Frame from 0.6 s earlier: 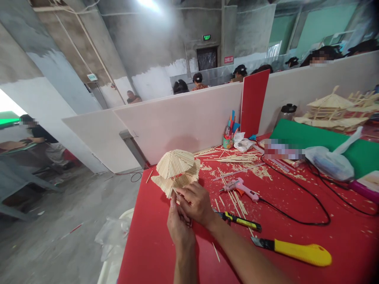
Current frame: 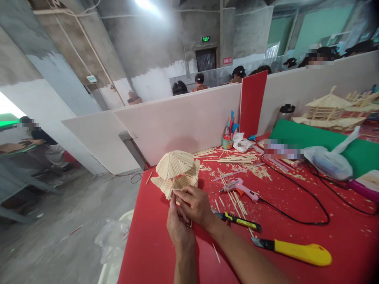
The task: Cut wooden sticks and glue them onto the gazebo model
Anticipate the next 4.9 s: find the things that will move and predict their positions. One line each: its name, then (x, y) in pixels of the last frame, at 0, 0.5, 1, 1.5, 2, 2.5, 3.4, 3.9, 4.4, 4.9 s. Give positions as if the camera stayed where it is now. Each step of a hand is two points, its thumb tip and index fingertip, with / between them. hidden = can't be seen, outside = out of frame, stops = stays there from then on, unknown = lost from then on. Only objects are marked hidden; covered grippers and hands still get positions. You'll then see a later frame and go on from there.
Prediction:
short wooden stick: (174, 192) (174, 192) (173, 193) (176, 197) (199, 199) (208, 202) (213, 204) (213, 203) (213, 204) (217, 207)
right hand: (180, 197)/(173, 192) (181, 199)/(172, 192) (180, 199)/(172, 192) (183, 205)/(174, 198) (212, 214)/(202, 201) (259, 200)/(254, 200) (249, 199)/(246, 199) (244, 199)/(245, 203) (234, 212)/(231, 216) (218, 202)/(218, 212)

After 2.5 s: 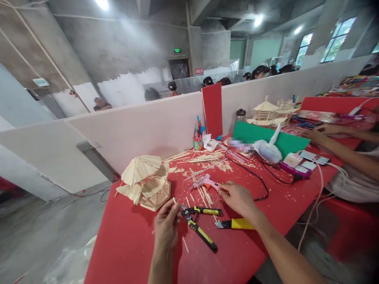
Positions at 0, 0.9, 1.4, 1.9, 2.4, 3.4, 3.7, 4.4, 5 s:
short wooden stick: (175, 201) (180, 202) (180, 201) (180, 202) (183, 204) (176, 205) stops
left hand: (179, 204)/(175, 201) (184, 205)/(183, 204) (184, 206)/(182, 204) (183, 205)/(183, 206) (185, 207)/(187, 216) (176, 205)/(176, 208) stops
right hand: (221, 191)/(218, 193) (215, 192)/(214, 193) (210, 193)/(212, 197) (200, 206)/(199, 210) (181, 199)/(184, 208) (178, 209)/(176, 209) (180, 206)/(179, 208) stops

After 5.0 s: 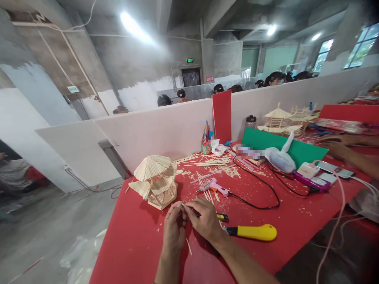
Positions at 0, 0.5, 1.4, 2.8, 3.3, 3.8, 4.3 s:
short wooden stick: (182, 204) (179, 209) (175, 213) (172, 202) (163, 204) (163, 208) (162, 208)
left hand: (181, 204)/(181, 210) (177, 206)/(176, 209) (175, 210)/(174, 214) (175, 202)/(175, 204) (166, 204)/(166, 205) (164, 209)/(164, 213) (163, 208)/(164, 214)
right hand: (186, 207)/(183, 210) (184, 209)/(181, 212) (181, 214)/(177, 215) (184, 214)/(179, 214) (173, 198)/(171, 195) (178, 197)/(176, 196) (182, 219)/(177, 217)

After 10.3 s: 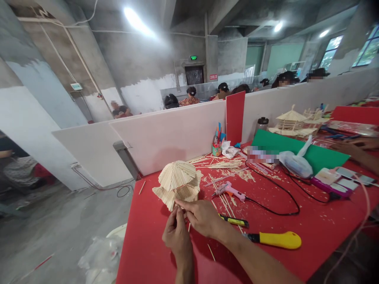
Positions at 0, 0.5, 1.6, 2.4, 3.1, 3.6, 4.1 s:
pink hot glue gun: (227, 189) (227, 189) (227, 188) (231, 180) (204, 187) stops
left hand: (179, 210)/(178, 207) (178, 209)/(178, 207) (180, 207)/(184, 213) (179, 210)/(179, 212) (183, 213)/(184, 216) (183, 214)/(185, 218) (183, 215)/(184, 220)
right hand: (186, 211)/(175, 200) (185, 213)/(175, 200) (229, 185)/(223, 183) (236, 192)/(231, 184) (208, 195)/(211, 194) (210, 196)/(211, 195) (210, 195)/(210, 192)

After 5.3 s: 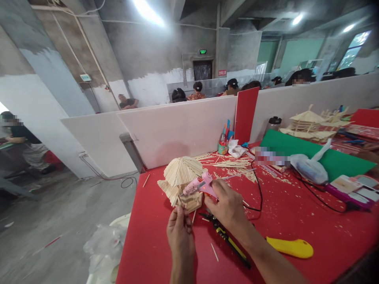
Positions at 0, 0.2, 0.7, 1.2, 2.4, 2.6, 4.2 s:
pink hot glue gun: (202, 185) (200, 186) (199, 186) (199, 187) (199, 187) (198, 186) (204, 194)

